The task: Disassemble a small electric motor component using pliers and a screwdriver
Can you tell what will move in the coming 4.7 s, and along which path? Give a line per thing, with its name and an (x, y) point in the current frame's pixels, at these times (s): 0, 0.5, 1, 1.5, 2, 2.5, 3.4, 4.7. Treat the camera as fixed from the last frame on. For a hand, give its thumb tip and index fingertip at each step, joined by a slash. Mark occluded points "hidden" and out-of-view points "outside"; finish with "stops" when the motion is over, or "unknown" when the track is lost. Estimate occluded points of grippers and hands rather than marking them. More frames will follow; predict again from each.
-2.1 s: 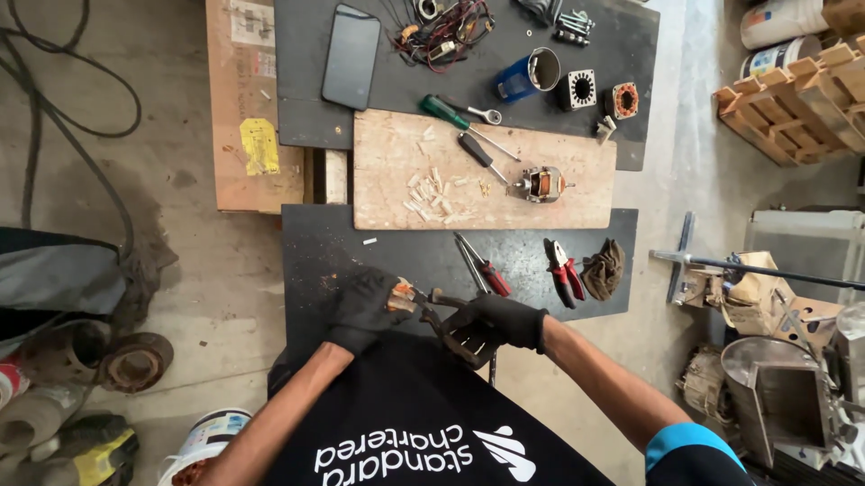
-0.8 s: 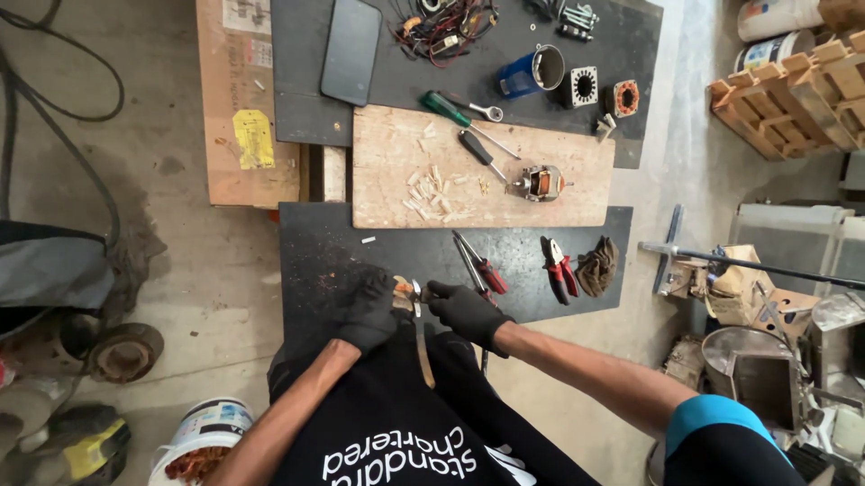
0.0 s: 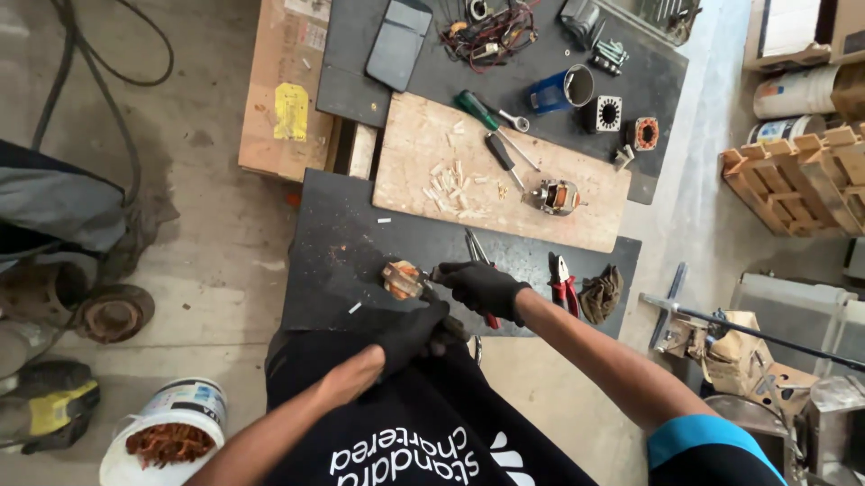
small copper-wound motor stator: (401, 279) (401, 279) (401, 279) (401, 279) (401, 279) (421, 304) (419, 409) (407, 400)
dark-handled cutting pliers: (437, 300) (438, 294) (430, 281) (435, 319) (475, 329) (500, 349) (497, 394) (489, 388)
left hand: (450, 309)/(459, 336) (449, 304)/(467, 330) (440, 272)/(428, 275) (436, 343)/(430, 362) (429, 337)/(398, 292) (429, 315)/(420, 273) (430, 399)/(420, 384) (413, 408)/(398, 382)
right hand: (440, 282)/(433, 272) (439, 280)/(433, 272) (418, 265)/(430, 252) (432, 321)/(440, 316) (466, 357)/(461, 350) (503, 380)/(492, 358) (501, 402)/(502, 374) (504, 374)/(511, 357)

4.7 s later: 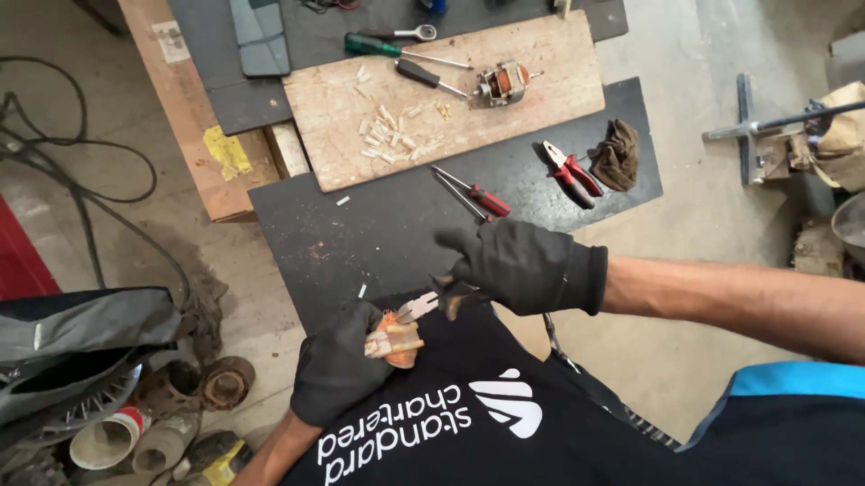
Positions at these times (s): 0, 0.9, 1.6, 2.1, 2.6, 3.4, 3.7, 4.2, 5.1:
small copper-wound motor stator: (393, 340) (389, 351) (399, 337) (396, 332) (398, 336) (408, 324) (406, 303) (362, 232) (368, 248)
dark-handled cutting pliers: (451, 294) (486, 228) (487, 342) (477, 337) (481, 342) (493, 333) (491, 315) (413, 253) (409, 260)
left hand: (401, 345)/(377, 328) (413, 366)/(394, 337) (415, 329)/(399, 341) (402, 323)/(397, 328) (408, 344)/(396, 333) (408, 319)/(411, 330) (415, 313)/(396, 301) (377, 258)/(360, 207) (379, 256)/(371, 217)
right hand: (461, 275)/(464, 255) (510, 269)/(499, 246) (547, 367)/(495, 382) (531, 359)/(489, 374) (524, 352)/(516, 364) (538, 361)/(527, 360) (515, 342)/(497, 335) (417, 272)/(415, 242) (411, 275)/(415, 254)

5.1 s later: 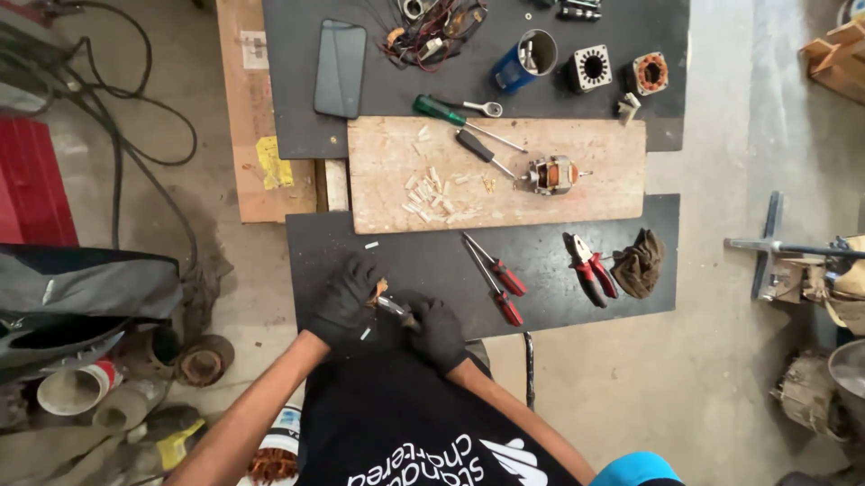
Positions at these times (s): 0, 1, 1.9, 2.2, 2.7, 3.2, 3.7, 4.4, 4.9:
small copper-wound motor stator: (374, 290) (372, 278) (409, 410) (389, 307) (375, 292) (364, 292) (379, 290) stops
dark-handled cutting pliers: (409, 317) (409, 314) (453, 332) (457, 308) (444, 307) stops
red-handled screwdriver: (496, 289) (496, 289) (496, 289) (496, 289) (496, 289) (492, 288) (454, 346) (451, 339) (449, 320)
left hand: (382, 299)/(386, 263) (388, 286)/(383, 245) (442, 476)/(398, 358) (432, 341)/(385, 271) (388, 310)/(363, 267) (376, 318)/(347, 284) (373, 295)/(367, 270) (385, 300)/(373, 272) (385, 299)/(374, 276)
right hand: (408, 331)/(418, 310) (403, 320)/(410, 300) (422, 342)/(444, 315) (451, 330)/(463, 314) (451, 312)/(462, 301) (492, 303)/(500, 289) (449, 354)/(448, 331) (462, 352)/(452, 335) (456, 330)/(449, 327)

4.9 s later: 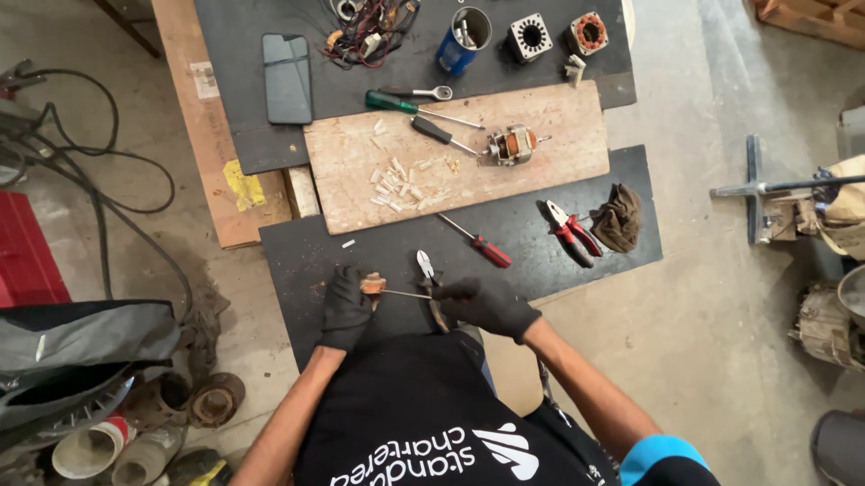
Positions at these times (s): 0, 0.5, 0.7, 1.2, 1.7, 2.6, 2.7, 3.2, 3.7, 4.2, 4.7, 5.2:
small copper-wound motor stator: (370, 286) (362, 284) (368, 285) (371, 282) (373, 282) (374, 283) (372, 282) (351, 286) (345, 328) (323, 356) (321, 372) (323, 378)
dark-handled cutting pliers: (431, 285) (431, 285) (431, 285) (431, 285) (431, 285) (431, 285) (431, 285) (431, 285) (431, 285) (433, 288) (436, 312) (447, 372)
red-handled screwdriver: (435, 297) (408, 315) (408, 318) (419, 301) (427, 300) (420, 333) (418, 333) (482, 317) (472, 273) (473, 281) stops
left hand: (377, 298)/(362, 277) (351, 289)/(343, 266) (358, 290)/(356, 272) (387, 283)/(360, 265) (390, 287)/(377, 267) (387, 285)/(364, 262) (382, 289)/(363, 266) (351, 287)/(350, 268) (357, 334)/(333, 307) (329, 360)/(304, 335) (322, 366)/(329, 339) (328, 374)/(329, 360)
right hand: (443, 306)/(436, 305) (413, 337)/(408, 312) (418, 340)/(413, 314) (442, 318)/(419, 296) (428, 302)/(427, 301) (419, 327)/(442, 353) (417, 334)/(432, 351) (476, 334)/(484, 317) (475, 299)/(476, 271) (415, 324)/(438, 296) (452, 364)/(429, 310) (480, 423)/(450, 375)

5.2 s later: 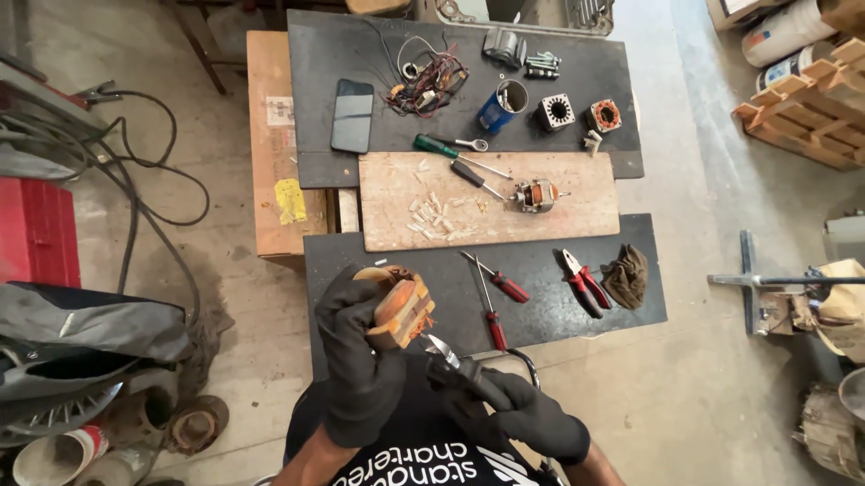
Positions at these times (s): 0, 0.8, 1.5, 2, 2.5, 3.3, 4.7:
small copper-wound motor stator: (397, 308) (406, 308) (415, 306) (413, 317) (404, 312) (401, 305) (400, 302)
dark-handled cutting pliers: (468, 374) (472, 372) (449, 345) (449, 357) (442, 354) (440, 343) (440, 341)
left hand: (401, 307)/(405, 293) (417, 287)/(413, 294) (408, 309)/(403, 300) (411, 319)/(407, 305) (405, 323)/(395, 302) (411, 317)/(397, 287) (413, 311)/(401, 290)
right hand: (497, 425)/(469, 378) (514, 423)/(469, 389) (451, 359)/(453, 353) (432, 368)/(440, 361) (432, 370)/(433, 355) (440, 360)/(442, 330) (451, 359)/(437, 345)

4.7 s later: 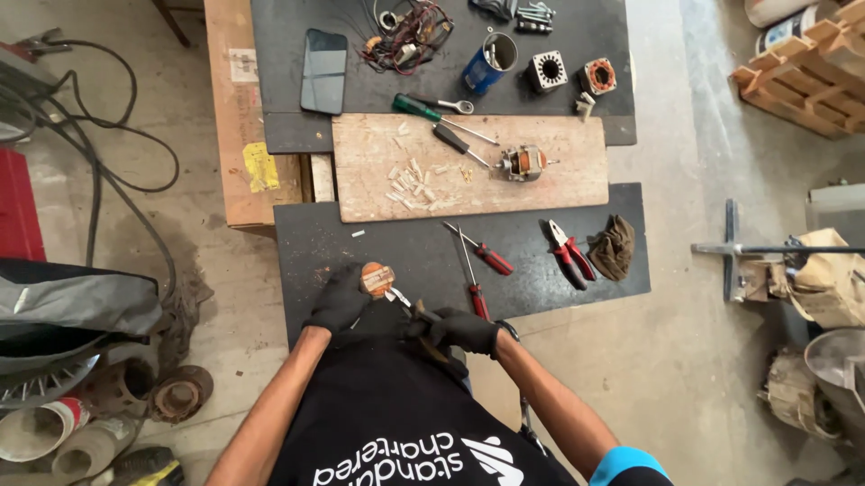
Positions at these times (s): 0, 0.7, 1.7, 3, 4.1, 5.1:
small copper-wound motor stator: (377, 279) (378, 283) (379, 281) (372, 263) (378, 260) (383, 270)
dark-handled cutting pliers: (419, 319) (418, 326) (412, 322) (396, 284) (391, 271) (393, 280)
left hand: (390, 289)/(378, 267) (394, 289)/(376, 262) (384, 272)/(366, 257) (373, 261)/(357, 254) (381, 250)/(362, 254) (385, 269)/(364, 253)
right hand: (431, 337)/(417, 322) (423, 338)/(408, 332) (417, 347)/(406, 332) (386, 282)/(397, 303) (388, 257)/(400, 251) (386, 257)/(401, 267)

